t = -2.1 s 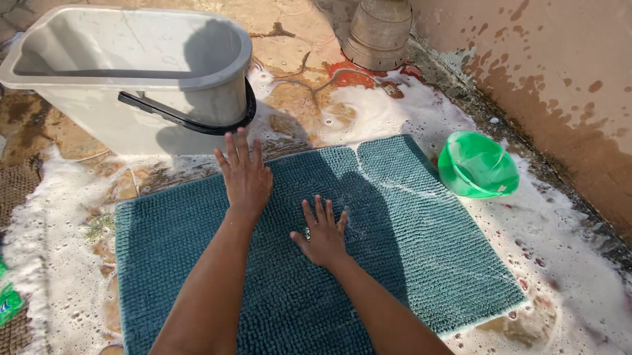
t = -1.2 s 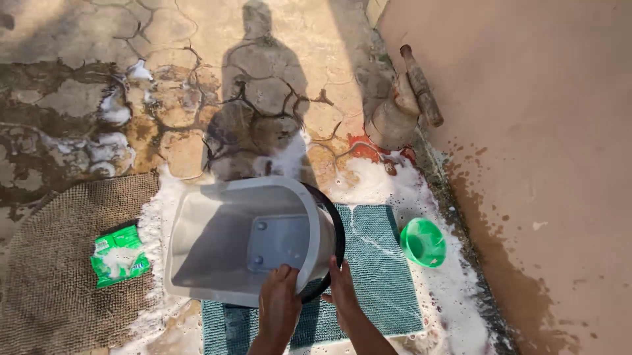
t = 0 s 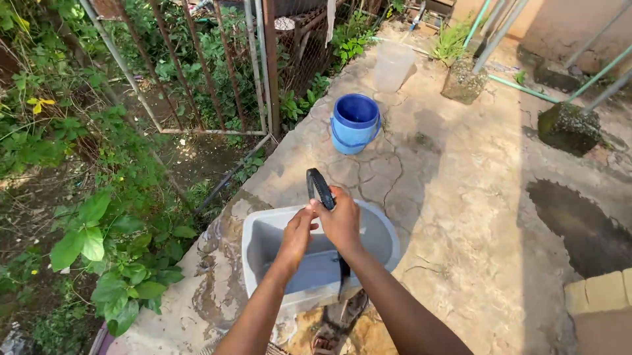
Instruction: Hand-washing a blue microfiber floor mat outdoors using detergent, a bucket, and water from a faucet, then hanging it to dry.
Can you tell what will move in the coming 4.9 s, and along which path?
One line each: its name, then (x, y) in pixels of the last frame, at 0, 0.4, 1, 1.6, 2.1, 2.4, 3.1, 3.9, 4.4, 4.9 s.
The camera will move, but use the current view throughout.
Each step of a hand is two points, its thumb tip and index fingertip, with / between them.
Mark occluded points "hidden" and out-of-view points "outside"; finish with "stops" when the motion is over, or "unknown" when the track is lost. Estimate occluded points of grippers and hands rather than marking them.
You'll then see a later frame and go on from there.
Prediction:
grey plastic bucket with black handle: (318, 258) (231, 137) (188, 46) (113, 39) (49, 84) (16, 75) (79, 25) (183, 53) (194, 59) (191, 55)
left hand: (303, 206)/(312, 205) (237, 95)/(247, 104) (170, 24)/(176, 32) (99, 29)/(94, 34) (32, 67)/(26, 71) (13, 69)/(9, 74) (98, 28)/(98, 31) (191, 60)/(191, 62) (192, 65)/(192, 64) (193, 3)/(197, 2)
right hand: (315, 205)/(326, 194) (236, 79)/(245, 81) (169, 15)/(165, 2) (102, 13)/(98, 2) (42, 56)/(31, 48) (17, 76)/(9, 71) (114, 26)/(121, 24) (194, 9)/(202, 7) (198, 10)/(201, 13) (200, 18)/(206, 20)

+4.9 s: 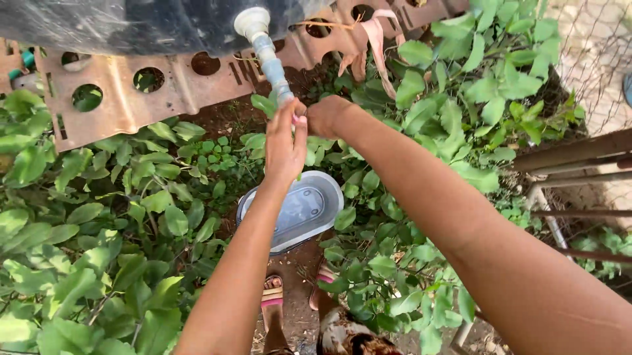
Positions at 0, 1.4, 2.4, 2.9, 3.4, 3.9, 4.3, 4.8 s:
pink faucet handle: (297, 116) hidden (343, 130) hidden hidden hidden hidden hidden
left hand: (302, 119)/(293, 101) (305, 128)/(305, 105) (543, 264)/(550, 247) outside outside outside outside outside
right hand: (305, 131)/(314, 119) (315, 133)/(316, 97) (510, 269)/(552, 254) outside outside outside outside outside

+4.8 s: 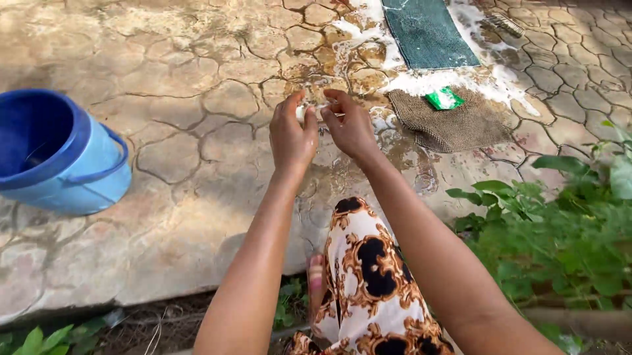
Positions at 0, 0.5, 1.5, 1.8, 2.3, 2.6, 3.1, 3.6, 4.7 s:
blue microfiber floor mat: (427, 32) (427, 32) (427, 32) (427, 32) (427, 32) (427, 32) (427, 32) (427, 32) outside
left hand: (309, 109)/(300, 92) outside outside outside outside outside outside (385, 13)/(380, 9) outside
right hand: (323, 112)/(326, 92) outside outside outside outside outside outside (407, 1)/(411, 6) outside

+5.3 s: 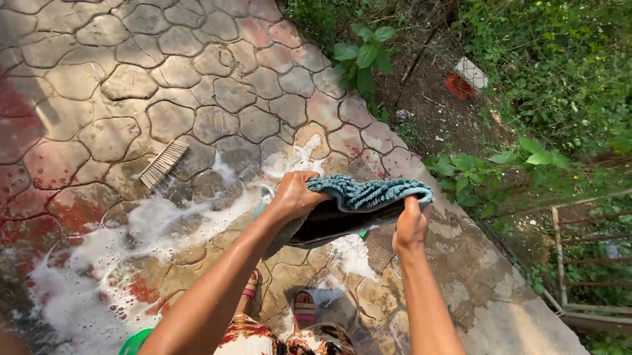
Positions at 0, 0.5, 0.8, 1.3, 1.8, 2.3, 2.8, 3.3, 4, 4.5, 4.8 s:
blue microfiber floor mat: (351, 202) (378, 207) (406, 242) (524, 317) outside outside outside outside outside outside outside
left hand: (328, 191)/(320, 187) (433, 190)/(421, 180) (505, 237)/(478, 225) outside outside outside outside outside outside outside outside
right hand: (408, 191)/(404, 186) (453, 199)/(439, 186) (482, 254)/(464, 235) outside outside outside outside outside outside outside outside

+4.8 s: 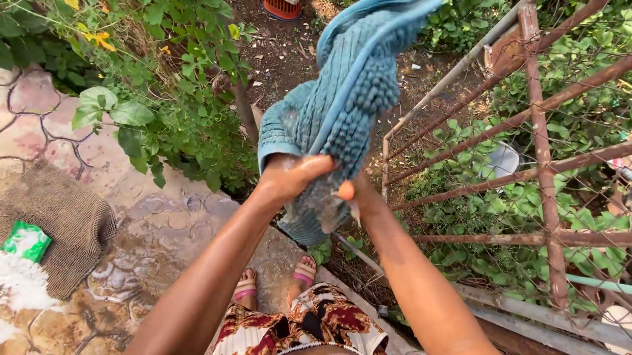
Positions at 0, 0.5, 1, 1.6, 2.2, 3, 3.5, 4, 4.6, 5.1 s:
blue microfiber floor mat: (336, 123) (348, 136) (336, 137) (336, 129) (362, 114) (357, 103) (353, 107) (346, 127) (341, 106) (374, 54)
left hand: (327, 164)/(324, 148) (367, 155)/(341, 135) (327, 163)/(335, 139) (359, 127)/(310, 89) (358, 128)/(349, 83) (342, 140)/(328, 93) (343, 109)/(320, 54) (350, 125)/(316, 75) (354, 53)/(331, 38) outside
right hand: (341, 168)/(331, 125) (325, 173)/(326, 155) (359, 161)/(324, 133) (319, 140)/(318, 124) (325, 177)/(332, 125) (342, 119)/(343, 91) (307, 173)/(304, 158) (297, 163)/(313, 135) (329, 101)/(330, 88) (398, 24)/(393, 21)

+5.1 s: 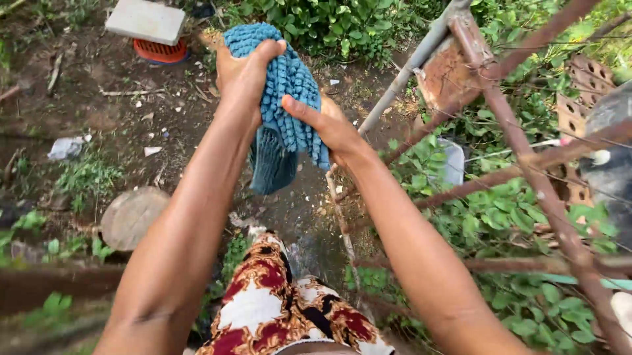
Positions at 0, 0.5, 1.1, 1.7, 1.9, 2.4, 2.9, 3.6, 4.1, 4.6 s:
blue microfiber floor mat: (279, 104) (321, 37) outside (491, 8) (528, 27) (525, 108) (420, 192) stops
left hand: (278, 46)/(249, 40) outside/(327, 5) outside outside/(509, 0) (555, 4)/(547, 19) (545, 100)/(532, 108) (524, 128)/(519, 131) (505, 165)/(507, 171) (463, 183)/(464, 185) (434, 181)/(440, 189)
right hand: (286, 102)/(279, 89) (342, 13)/(337, 21) outside (522, 6)/(519, 9) (563, 29)/(560, 31) (552, 121)/(546, 121) (524, 134)/(523, 144) (503, 166)/(504, 170) (454, 180)/(454, 181) (441, 183)/(444, 189)

